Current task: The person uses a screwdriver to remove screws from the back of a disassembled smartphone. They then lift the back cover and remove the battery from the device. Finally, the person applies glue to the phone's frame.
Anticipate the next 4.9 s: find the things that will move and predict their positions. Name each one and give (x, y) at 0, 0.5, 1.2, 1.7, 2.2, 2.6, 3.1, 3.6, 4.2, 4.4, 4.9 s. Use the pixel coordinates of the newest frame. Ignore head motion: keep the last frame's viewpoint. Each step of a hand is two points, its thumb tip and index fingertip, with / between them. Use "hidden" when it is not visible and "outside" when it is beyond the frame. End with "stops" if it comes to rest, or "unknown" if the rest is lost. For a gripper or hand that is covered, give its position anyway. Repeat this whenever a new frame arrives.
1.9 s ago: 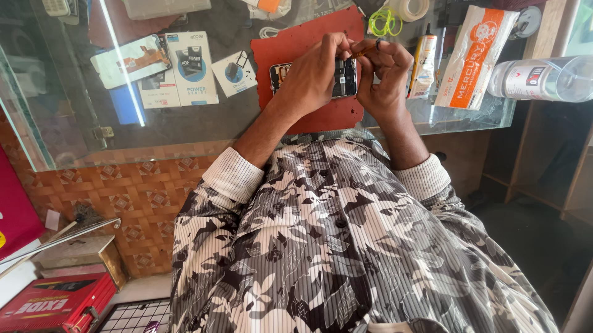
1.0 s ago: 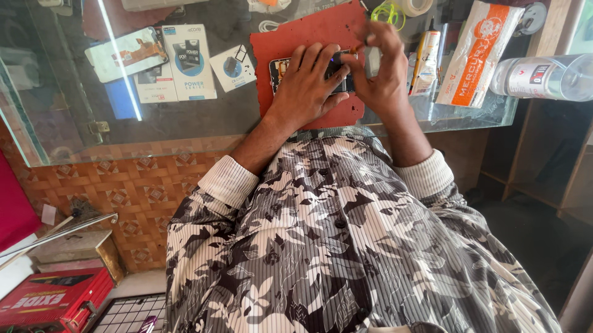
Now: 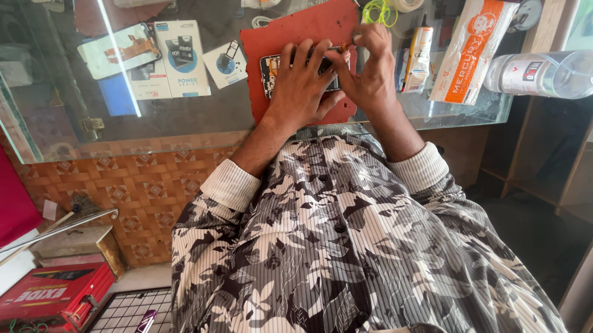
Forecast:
orange precision screwdriver: (347, 47) (347, 43) (394, 42) (391, 59) (385, 64) (381, 74) (325, 133) (321, 134) (345, 64) (345, 64) (350, 65)
left hand: (341, 94)/(339, 55) (345, 92)/(336, 58) (328, 103)/(333, 58) (198, 63)/(195, 58) (230, 82)/(226, 83) (224, 80)/(218, 79) (285, 122)/(258, 113) (292, 122)/(265, 113) (315, 80)/(310, 54) (315, 83)/(319, 54) (319, 87)/(322, 57)
right hand: (327, 46)/(357, 29) (333, 37)/(355, 24) (369, 37)/(421, 30) (373, 60)/(417, 53) (367, 68)/(409, 60) (362, 79)/(407, 71) (308, 137)/(363, 130) (307, 132)/(347, 130) (342, 63)/(362, 57) (342, 64)/(359, 53) (348, 66)/(367, 52)

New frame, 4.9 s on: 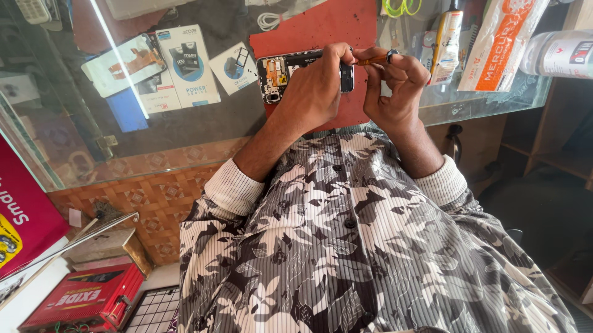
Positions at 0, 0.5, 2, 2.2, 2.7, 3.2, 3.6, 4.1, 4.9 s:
orange precision screwdriver: (374, 60) (369, 60) (373, 55) (375, 55) (373, 91) (364, 96) (362, 69) (367, 64) (364, 63)
left hand: (339, 82)/(342, 52) (328, 70)/(328, 47) (252, 69)/(246, 69) (281, 75)/(276, 76) (328, 90)/(309, 79) (328, 90)/(308, 78) (338, 75)/(333, 52) (336, 74)/(333, 54) (346, 101)/(334, 64)
right hand: (370, 61)/(393, 47) (361, 73)/(387, 64) (359, 68)/(391, 56) (362, 57)/(398, 45) (349, 91)/(404, 92) (343, 99)/(387, 93) (358, 67)/(376, 64) (359, 64)/(382, 57) (339, 63)/(381, 48)

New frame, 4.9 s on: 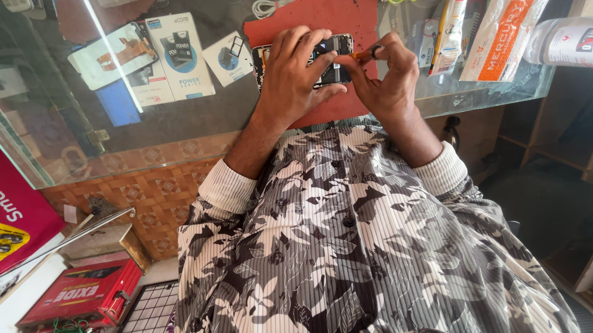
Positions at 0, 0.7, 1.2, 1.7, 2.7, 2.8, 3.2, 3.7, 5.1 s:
orange precision screwdriver: (363, 55) (359, 49) (361, 46) (353, 51) (426, 30) (430, 30) (417, 41) (411, 64) (362, 80)
left hand: (344, 95)/(331, 56) (343, 92)/(332, 55) (345, 92)/(333, 54) (345, 90)/(333, 51) (345, 87)/(345, 31) (306, 68)/(308, 29) (245, 61)/(242, 61) (260, 69)/(255, 72) (335, 86)/(336, 64)
right hand: (337, 55)/(381, 39) (352, 55)/(378, 44) (351, 52)/(376, 39) (339, 62)/(369, 48) (403, 33)/(465, 22) (404, 33)/(464, 27) (395, 45)/(447, 34) (393, 66)/(451, 62) (358, 78)/(381, 68)

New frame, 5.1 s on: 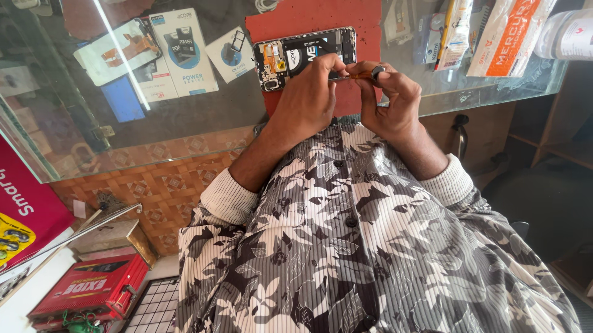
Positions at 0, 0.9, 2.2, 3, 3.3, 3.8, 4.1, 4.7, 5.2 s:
orange precision screwdriver: (362, 76) (364, 79) (364, 80) (406, 56) (414, 49) (399, 58) (377, 63) (359, 69) (406, 59)
opened smartphone with exposed battery: (305, 59) (305, 59) (305, 59) (305, 59) (305, 59) (305, 59) (305, 59) (302, 65) (312, 71)
left hand: (336, 83)/(337, 60) (344, 86)/(329, 47) (340, 82)/(331, 58) (263, 50)/(261, 45) (243, 62)/(237, 55) (245, 63)/(239, 65) (242, 70)/(234, 70) (259, 73)/(243, 77) (238, 62)/(231, 65)
right hand: (358, 74)/(380, 63) (343, 74)/(378, 70) (343, 77)/(380, 72) (381, 55)/(433, 51) (393, 50)/(444, 47) (379, 64)/(426, 58) (377, 70)/(392, 43) (350, 80)/(358, 62) (404, 59)/(404, 53)

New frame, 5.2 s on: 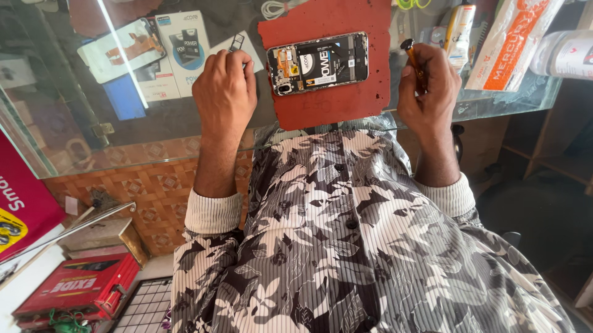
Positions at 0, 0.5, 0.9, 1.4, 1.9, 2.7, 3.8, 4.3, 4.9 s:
orange precision screwdriver: (415, 65) (429, 62) (372, 108) (364, 136) (364, 143) (356, 132) (361, 135) (329, 84) (327, 85)
left hand: (250, 60)/(243, 63) (241, 68)/(235, 65) (259, 89)/(232, 75) (320, 127)/(292, 122) (328, 131)/(301, 132) (328, 118)/(302, 126) (332, 125)/(308, 134) (315, 101)/(296, 84) (312, 103)/(298, 92)
right hand: (413, 64)/(413, 58) (420, 67)/(422, 57) (366, 115)/(379, 108) (352, 141)/(382, 133) (346, 144)/(361, 134) (348, 135)/(369, 132) (350, 135)/(379, 133) (335, 87)/(349, 78) (331, 89)/(337, 77)

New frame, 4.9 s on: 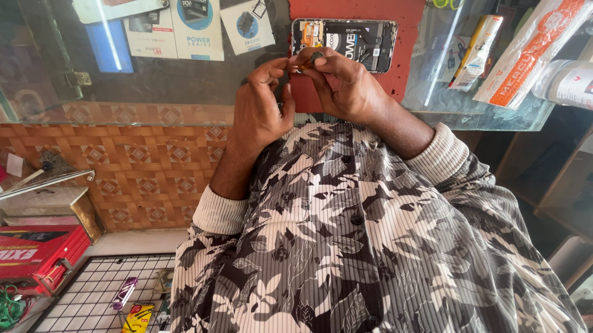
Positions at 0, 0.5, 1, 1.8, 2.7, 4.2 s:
orange precision screwdriver: (306, 66) (311, 58) (307, 59) (301, 60) (294, 72) (427, 103)
left hand: (289, 84)/(274, 69) (290, 74)/(263, 49) (308, 71)/(280, 17) (304, 67)/(276, 19) (291, 66)/(273, 27) (360, 86)/(348, 65)
right hand: (310, 71)/(317, 57) (304, 74)/(333, 51) (294, 80)/(306, 73) (299, 78)/(297, 69) (293, 84)/(300, 74) (402, 97)/(465, 112)

